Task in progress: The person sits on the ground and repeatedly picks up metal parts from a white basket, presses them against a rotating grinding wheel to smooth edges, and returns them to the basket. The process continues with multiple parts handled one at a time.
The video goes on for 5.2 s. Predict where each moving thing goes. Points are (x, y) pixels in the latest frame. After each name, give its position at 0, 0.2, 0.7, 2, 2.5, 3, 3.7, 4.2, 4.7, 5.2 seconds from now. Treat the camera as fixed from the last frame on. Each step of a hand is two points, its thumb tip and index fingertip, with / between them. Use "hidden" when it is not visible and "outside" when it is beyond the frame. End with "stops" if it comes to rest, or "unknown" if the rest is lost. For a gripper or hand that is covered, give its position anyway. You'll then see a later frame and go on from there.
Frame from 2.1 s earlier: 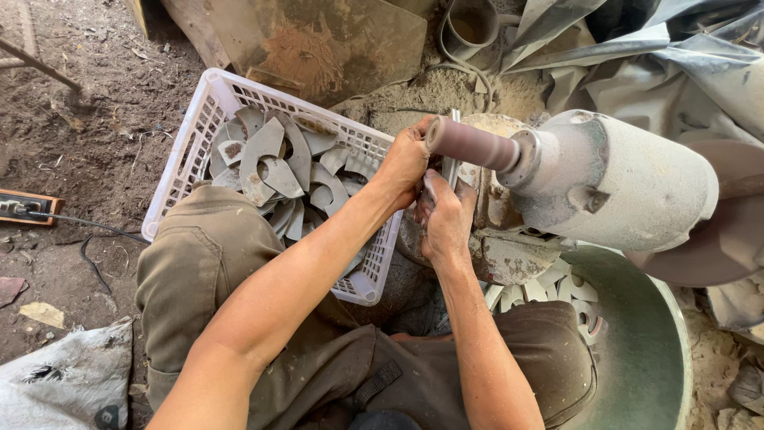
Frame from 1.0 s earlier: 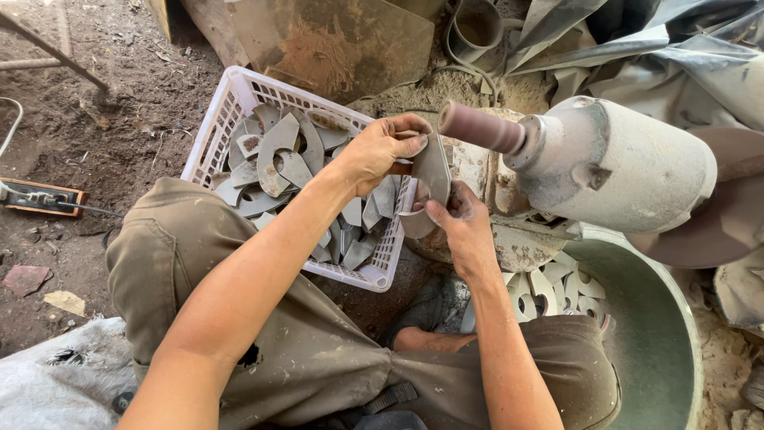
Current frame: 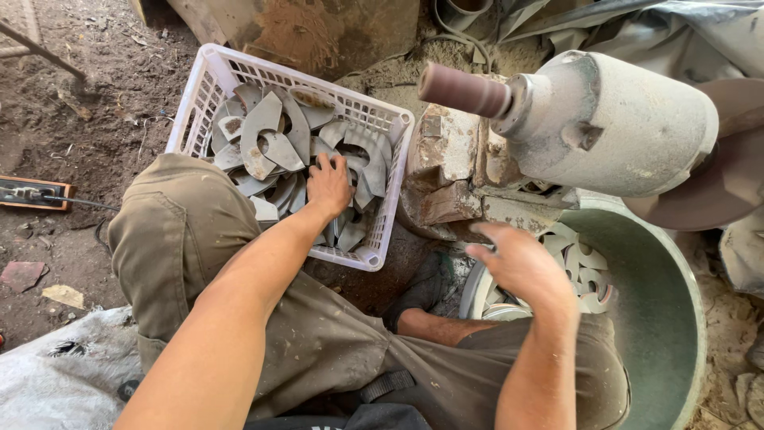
curved gray metal plate with round notch: hidden (333, 193) (386, 136) (468, 83) (469, 80) (467, 83) (461, 97) (465, 86) (463, 85) (458, 123)
left hand: (351, 190)/(336, 157) (339, 190)/(345, 167) (375, 144)/(381, 126) (446, 94)/(454, 91) (447, 93)/(455, 92) (442, 102)/(455, 99) (438, 116)/(450, 108) (447, 99)/(455, 92) (443, 105)/(454, 102) (439, 130)/(451, 124)
right hand: (469, 251)/(480, 230) (434, 243)/(441, 219) (386, 185)/(389, 180) (428, 123)/(435, 115) (429, 119)/(429, 115) (430, 134)/(422, 139) (426, 142)/(420, 143) (430, 123)/(424, 126) (430, 137)/(423, 140) (429, 154)/(430, 161)

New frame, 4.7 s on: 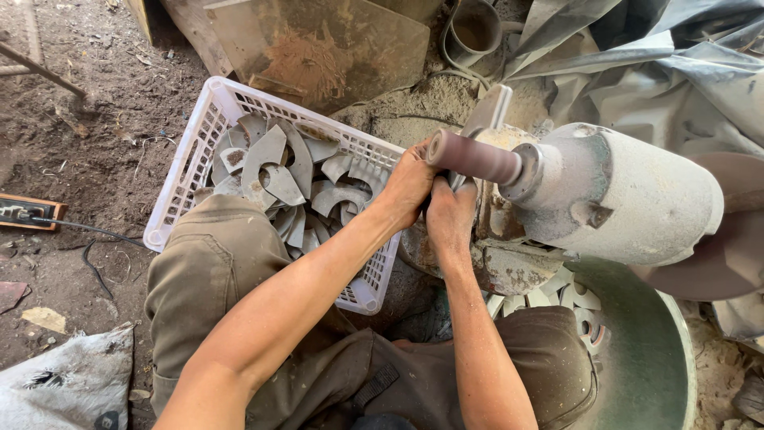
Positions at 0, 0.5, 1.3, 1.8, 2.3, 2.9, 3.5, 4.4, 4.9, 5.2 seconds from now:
curved gray metal plate with round notch: (476, 131) (468, 167) (470, 170) (465, 191) (470, 183) (465, 195) (468, 189) (466, 192) (472, 178) (474, 168)
left hand: (455, 150)/(466, 147) (448, 171)/(460, 165) (460, 151)/(470, 146) (454, 176)/(465, 170) (455, 162)/(469, 156) (451, 182)/(466, 174) (452, 175)/(466, 169) (448, 182)/(461, 175) (457, 162)/(470, 154) (463, 159)/(476, 148)
right hand: (439, 179)/(431, 180) (437, 196)/(437, 204) (460, 196)/(470, 205) (460, 214)/(472, 224) (462, 202)/(473, 210) (462, 218)/(472, 233) (466, 211)/(475, 218) (468, 214)/(474, 227) (466, 198)/(475, 208) (465, 192)/(472, 201)

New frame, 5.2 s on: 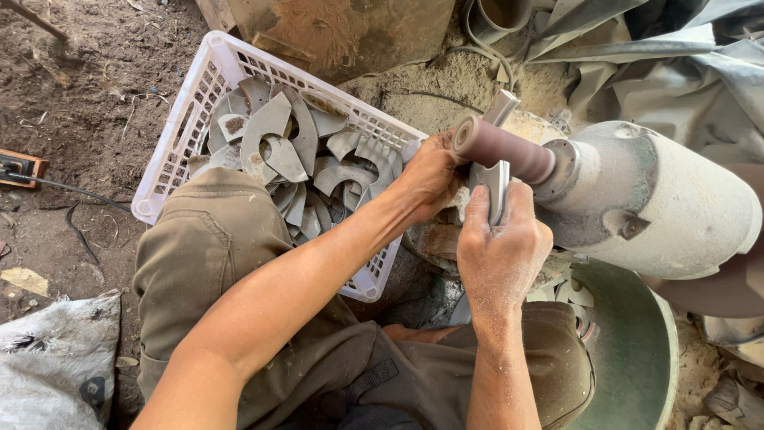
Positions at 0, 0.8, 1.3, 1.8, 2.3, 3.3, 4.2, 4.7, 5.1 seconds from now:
curved gray metal plate with round notch: (489, 161) (427, 213) (424, 207) (461, 163) (465, 169) (472, 159) (572, 331) hidden hidden
curved gray metal plate with blue edge stripe: hidden hidden hidden hidden hidden hidden hidden (363, 184) (375, 170)
left hand: (475, 149)/(490, 140) (427, 184)/(434, 166) (433, 188)/(438, 173) (417, 121)/(427, 113) (460, 145)/(474, 121) (462, 144)/(480, 125) (345, 178)/(355, 164) (372, 187)/(384, 172) (370, 160)/(368, 119)
right hand: (482, 187)/(487, 197) (491, 220)/(486, 217) (478, 204)/(474, 191) (458, 210)/(456, 192) (443, 179)/(440, 189) (451, 176)/(454, 181) (566, 338)/(596, 318) (434, 267)/(438, 241) (405, 240)/(413, 214)

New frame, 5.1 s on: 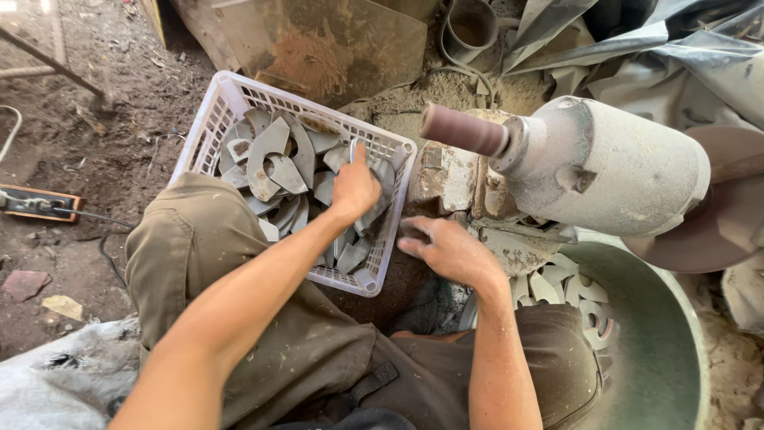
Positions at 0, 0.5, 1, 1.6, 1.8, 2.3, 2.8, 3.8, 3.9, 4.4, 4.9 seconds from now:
curved gray metal plate with blue edge stripe: (374, 191) (422, 165) (465, 131) (475, 128) (475, 128) (474, 128) (476, 130) (467, 131) (466, 128) (474, 130) (474, 128)
left hand: (368, 182)/(363, 147) (416, 156)/(425, 147) (439, 149)/(448, 153) (454, 151)/(458, 150) (452, 152)/(456, 151) (455, 146)/(457, 148) (457, 143)/(461, 144) (444, 154)/(453, 155) (442, 155)/(453, 157) (450, 151)/(455, 155) (449, 156)/(454, 162)
right hand: (400, 244)/(407, 222) (408, 184)/(401, 185) (423, 174)/(423, 178) (437, 169)/(434, 166) (437, 170)/(435, 166) (435, 167)/(438, 161) (438, 162)/(438, 155) (434, 177)/(429, 185) (434, 178)/(430, 184) (437, 173)/(433, 172) (437, 174)/(432, 180)

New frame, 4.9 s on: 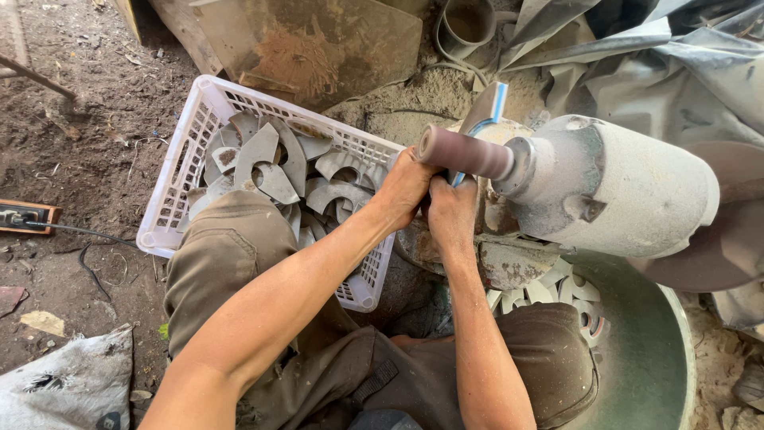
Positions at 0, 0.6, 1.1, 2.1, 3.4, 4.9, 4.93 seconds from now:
curved gray metal plate with blue edge stripe: (475, 129) (433, 201) (407, 179) (466, 119) (473, 102) stops
left hand: (448, 159)/(454, 166) (426, 157)/(433, 150) (392, 124)/(403, 148) (437, 148)/(441, 148) (446, 119)/(448, 114) (451, 116)/(456, 117) (451, 116)/(457, 117)
right hand: (436, 179)/(430, 184) (424, 218)/(418, 222) (428, 215)/(432, 198) (438, 165)/(434, 174) (458, 151)/(438, 156) stops

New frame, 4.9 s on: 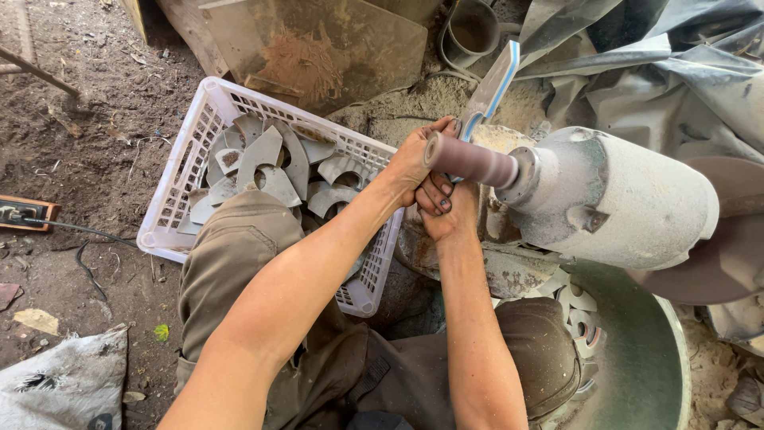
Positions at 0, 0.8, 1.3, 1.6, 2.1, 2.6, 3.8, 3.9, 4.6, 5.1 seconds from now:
curved gray metal plate with blue edge stripe: (480, 110) (477, 122) (465, 138) (473, 132) (485, 115) (484, 121) (481, 120) (478, 124) (432, 168) (443, 194)
left hand: (454, 123)/(459, 125) (442, 141)/(455, 152) (441, 155)/(450, 169) (448, 154)/(450, 165) (454, 131)/(468, 127) (448, 144)/(465, 131) (444, 146)/(461, 132) (446, 150)/(458, 155) (408, 126)/(412, 119) (438, 156)/(446, 139)
right hand: (461, 157)/(441, 160) (456, 166)/(442, 177) (450, 174)/(437, 188) (459, 170)/(443, 186) (457, 162)/(443, 169) (456, 167)/(444, 175) (461, 165)/(446, 179) (459, 168)/(445, 182) (470, 193)/(436, 193) (432, 192)/(433, 210)

